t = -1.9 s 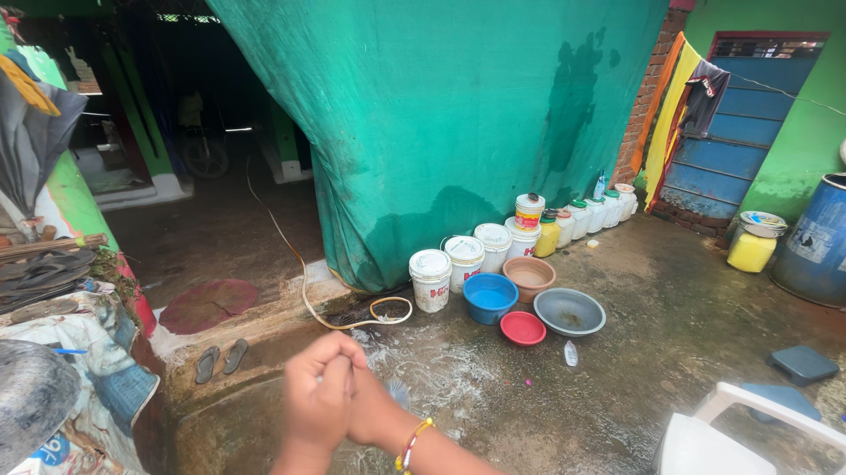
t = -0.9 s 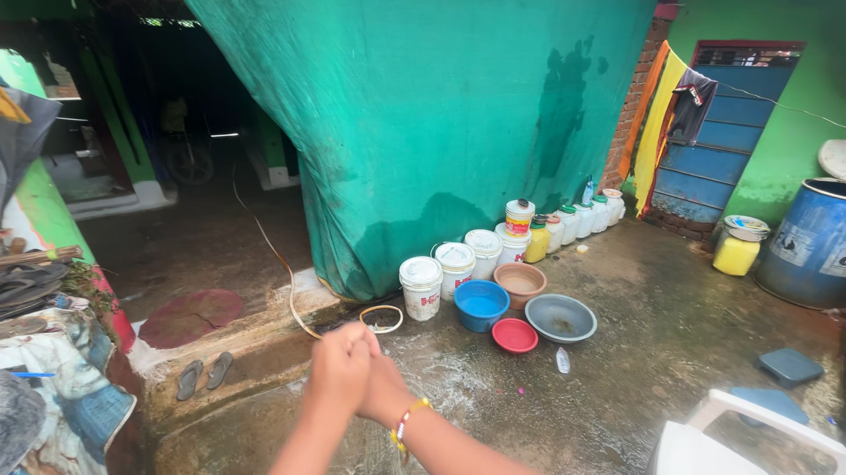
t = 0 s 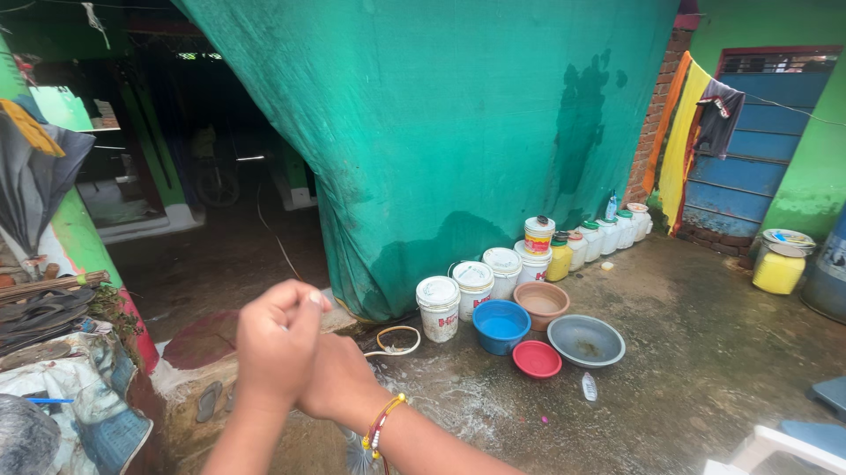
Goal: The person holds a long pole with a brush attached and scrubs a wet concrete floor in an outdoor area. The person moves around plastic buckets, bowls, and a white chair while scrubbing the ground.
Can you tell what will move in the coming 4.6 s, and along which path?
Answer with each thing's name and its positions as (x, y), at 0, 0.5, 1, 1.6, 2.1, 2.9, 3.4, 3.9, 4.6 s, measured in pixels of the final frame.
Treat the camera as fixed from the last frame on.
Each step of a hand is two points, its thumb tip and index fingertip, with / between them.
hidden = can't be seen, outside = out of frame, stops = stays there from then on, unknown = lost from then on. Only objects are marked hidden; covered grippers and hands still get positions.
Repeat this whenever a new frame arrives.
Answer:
long grey pole with round scrub brush: (349, 433) hidden hidden hidden (374, 326) (250, 228) (278, 285) (268, 270) (399, 322)
left hand: (313, 298)/(322, 310) (379, 342)/(381, 359) (367, 253)/(379, 279) (377, 292)/(384, 313) (354, 229)/(357, 250) (242, 166)/(245, 186) (227, 190)/(242, 211) (285, 238)/(293, 266) (402, 293)/(399, 314)
right hand: (284, 377)/(297, 371) (347, 399)/(348, 388) (345, 354)/(357, 353) (357, 348)/(357, 342) (334, 291)/(342, 294) (239, 241)/(248, 255) (239, 264)/(240, 255) (278, 300)/(282, 293) (381, 323)/(380, 324)

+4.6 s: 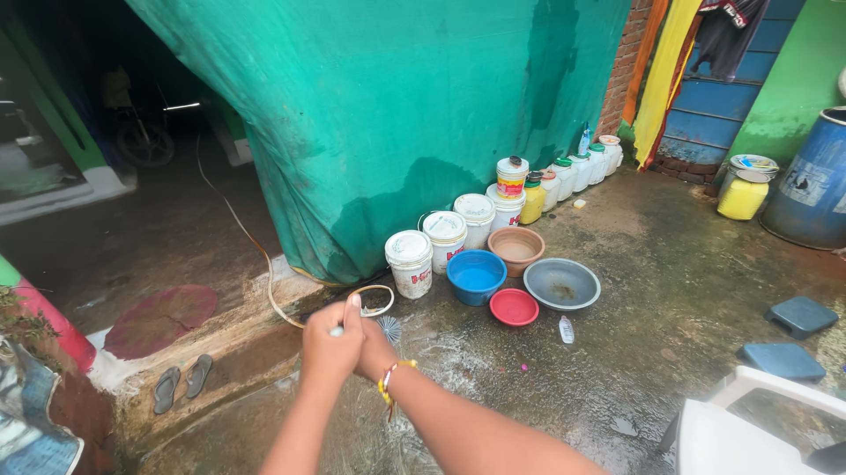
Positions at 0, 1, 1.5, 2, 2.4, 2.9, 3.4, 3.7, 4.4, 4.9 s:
long grey pole with round scrub brush: (357, 332) (332, 328) (316, 329) (335, 326) (333, 351) (375, 274) (430, 309) (399, 338) (411, 230) (357, 309)
left hand: (356, 298)/(356, 327) (341, 241)/(331, 284) (318, 242)/(323, 267) (288, 132)/(325, 177) (296, 178)/(286, 178) (398, 242)/(397, 235) (448, 307)/(445, 296) (413, 341)/(409, 332) (447, 236)/(430, 239) (428, 298)/(423, 299)
right hand: (334, 333)/(334, 331) (300, 354)/(306, 279) (325, 269)/(301, 254) (351, 151)/(294, 160) (300, 187)/(266, 178) (368, 161)/(357, 187) (426, 241)/(443, 280) (401, 284)/(408, 319) (413, 109)/(423, 160) (418, 239)/(418, 266)

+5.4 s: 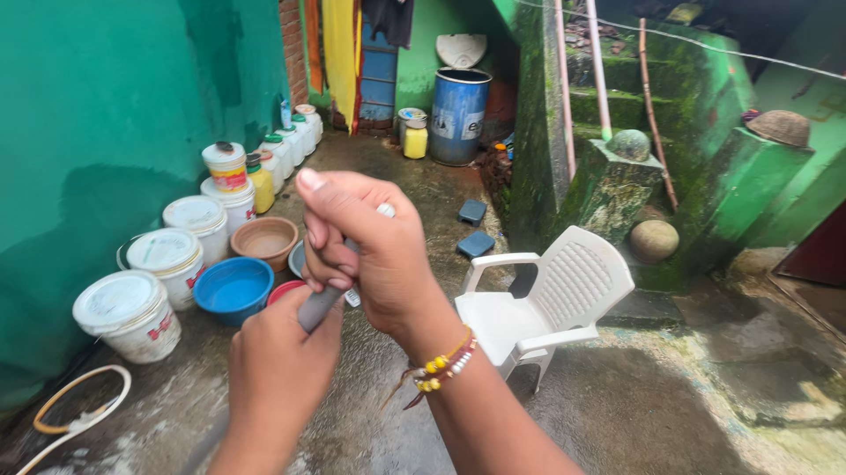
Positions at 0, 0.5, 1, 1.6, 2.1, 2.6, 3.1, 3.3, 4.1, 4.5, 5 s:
long grey pole with round scrub brush: (301, 323) (313, 400) (394, 402) (373, 401) (417, 397) (433, 428) (461, 432) outside outside outside outside
left hand: (339, 302)/(329, 302) (336, 386)/(330, 387) (450, 350)/(437, 348) (424, 382)/(424, 374) (511, 364)/(497, 369) (529, 415)/(526, 391) (570, 411)/(552, 409) (752, 428)/(723, 406) outside outside outside
right hand: (317, 179)/(332, 240) (334, 328)/(339, 364) (490, 280)/(481, 318) (455, 337)/(448, 360) (558, 300)/(541, 325) (566, 359)/(560, 365) (624, 372)/(614, 380) outside outside outside outside

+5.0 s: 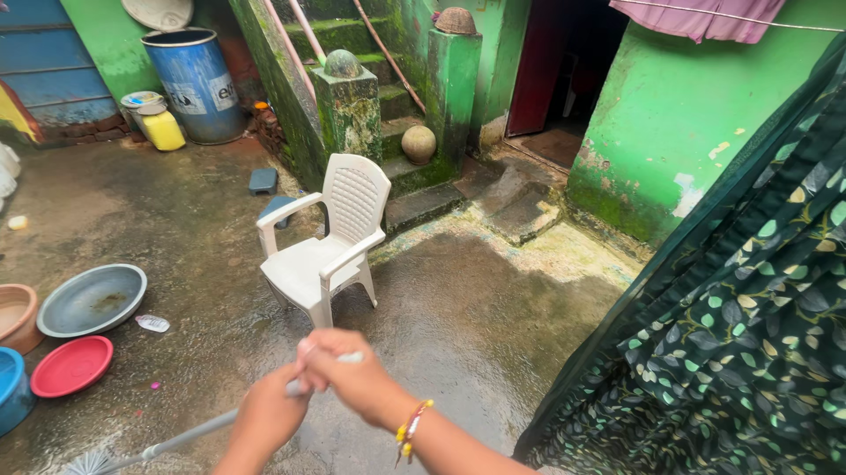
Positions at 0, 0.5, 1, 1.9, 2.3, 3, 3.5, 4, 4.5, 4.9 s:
long grey pole with round scrub brush: (211, 425) (292, 393) (238, 411) (248, 405) (306, 360) (245, 417) (310, 366) (224, 434) (281, 377) (217, 428)
left hand: (308, 383)/(311, 382) (404, 311)/(402, 307) (312, 379)/(316, 369) (311, 369)/(317, 363) (388, 302)/(384, 295) (317, 377)/(315, 371) (415, 280)/(406, 269) (322, 392)/(327, 390) (409, 290)/(399, 292) (325, 364)/(327, 356)
right hand: (303, 346)/(301, 369) (421, 224)/(411, 253) (318, 341)/(315, 357) (320, 337)/(317, 350) (400, 231)/(392, 247) (325, 344)/(319, 358) (416, 195)/(397, 196) (321, 354)/(305, 362) (403, 216)/(384, 215) (325, 316)/(315, 327)

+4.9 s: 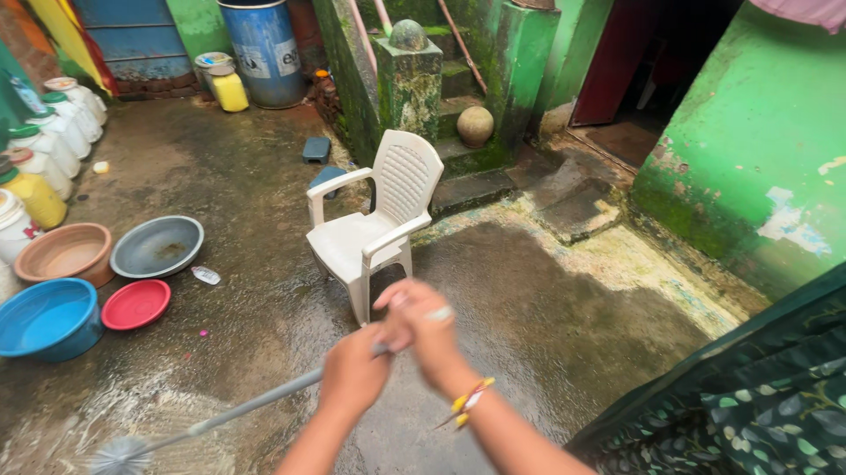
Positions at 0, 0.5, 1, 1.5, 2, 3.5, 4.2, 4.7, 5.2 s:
long grey pole with round scrub brush: (278, 393) (298, 339) (286, 347) (286, 309) (299, 347) (299, 361) (249, 407) (258, 386) (237, 399)
left hand: (386, 344)/(388, 336) (406, 279)/(402, 285) (380, 302)/(374, 304) (369, 245)/(366, 243) (380, 293)/(372, 295) (396, 286)/(396, 285) (343, 363)/(345, 361) (351, 277)/(349, 278) (321, 369)/(322, 361)
right hand: (395, 296)/(383, 305) (409, 221)/(391, 230) (373, 251)/(358, 259) (364, 181)/(348, 191) (375, 260)/(362, 276) (402, 221)/(387, 229) (342, 336)/(331, 346) (334, 217)/(311, 222) (317, 345)/(311, 358)

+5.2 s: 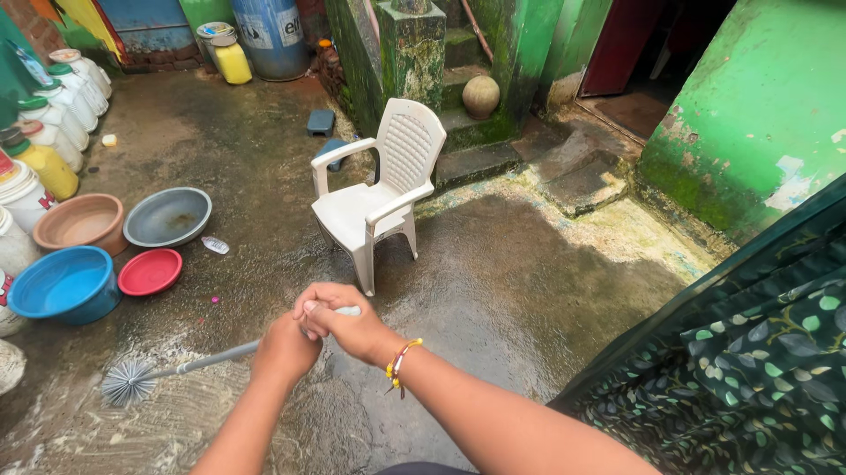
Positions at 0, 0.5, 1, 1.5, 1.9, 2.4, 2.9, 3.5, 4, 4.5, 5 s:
long grey pole with round scrub brush: (227, 355) (285, 301) (230, 364) (286, 310) (241, 336) (306, 305) (247, 353) (297, 299) (258, 323) (308, 308) (245, 352)
left hand: (313, 330)/(314, 322) (391, 196)/(389, 193) (323, 328)/(325, 321) (395, 233)/(400, 226) (330, 316)/(328, 309) (415, 239)/(417, 232) (332, 339)/(333, 333) (410, 251)/(398, 230) (350, 308)/(349, 294) (421, 246)/(417, 245) (349, 326)/(355, 321)
right hand: (305, 302)/(300, 314) (391, 95)/(373, 109) (323, 293)/(316, 303) (416, 136)/(381, 172) (310, 293)/(310, 322) (426, 150)/(407, 197) (338, 310)/(333, 334) (398, 222)/(387, 231) (349, 279)/(345, 291) (421, 184)/(408, 197) (353, 299)/(348, 312)

